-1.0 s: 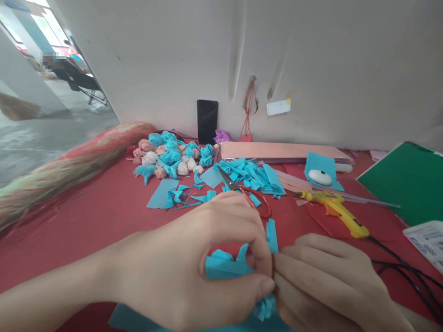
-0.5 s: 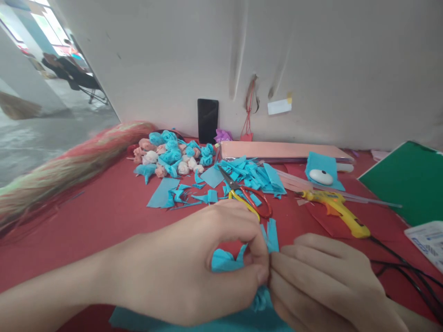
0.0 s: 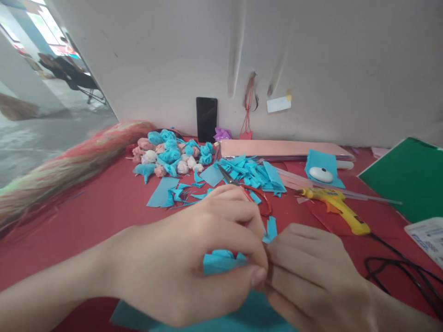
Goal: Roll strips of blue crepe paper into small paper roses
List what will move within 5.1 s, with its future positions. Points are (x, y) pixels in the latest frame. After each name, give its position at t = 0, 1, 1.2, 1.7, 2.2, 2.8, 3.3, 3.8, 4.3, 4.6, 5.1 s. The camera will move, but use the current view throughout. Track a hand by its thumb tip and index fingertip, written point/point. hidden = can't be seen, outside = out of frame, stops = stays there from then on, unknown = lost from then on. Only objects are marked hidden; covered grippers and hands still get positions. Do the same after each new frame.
small blue crepe paper rose: (255, 295) (247, 292) (245, 289) (271, 239) (272, 240) (282, 246) (276, 247) (263, 246) (252, 245) (253, 241) (244, 240)
left hand: (252, 261)/(259, 289) (248, 267)/(244, 289) (247, 263)/(245, 286) (254, 243)/(276, 219) (269, 253)/(286, 222) (276, 248)/(281, 212) (283, 258)/(282, 219) (256, 255)/(282, 229) (255, 252)/(276, 234) (251, 250)/(270, 232) (250, 245)/(271, 231)
right hand: (254, 262)/(263, 282) (259, 269)/(253, 292) (261, 268)/(253, 291) (273, 247)/(280, 282) (273, 254)/(284, 288) (274, 245)/(281, 282) (276, 250)/(273, 276) (261, 256)/(252, 253) (269, 243)/(262, 252) (274, 245)/(262, 244) (271, 251)/(253, 245)

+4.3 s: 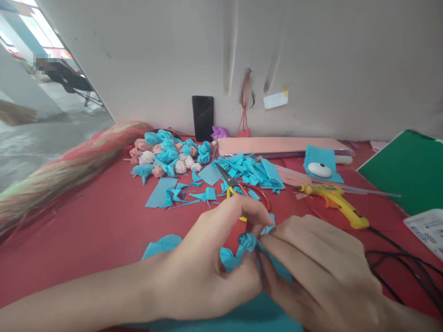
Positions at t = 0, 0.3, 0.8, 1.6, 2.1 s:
small blue crepe paper rose: (248, 243) (248, 238) (240, 238) (243, 234) (243, 228)
left hand: (251, 250)/(270, 231) (247, 247)/(264, 229) (246, 243)/(266, 229) (246, 244)/(269, 225) (245, 233)/(262, 213)
right hand: (264, 240)/(258, 250) (268, 242)/(258, 242) (266, 249)/(250, 243) (262, 240)/(251, 233) (261, 234)/(253, 227)

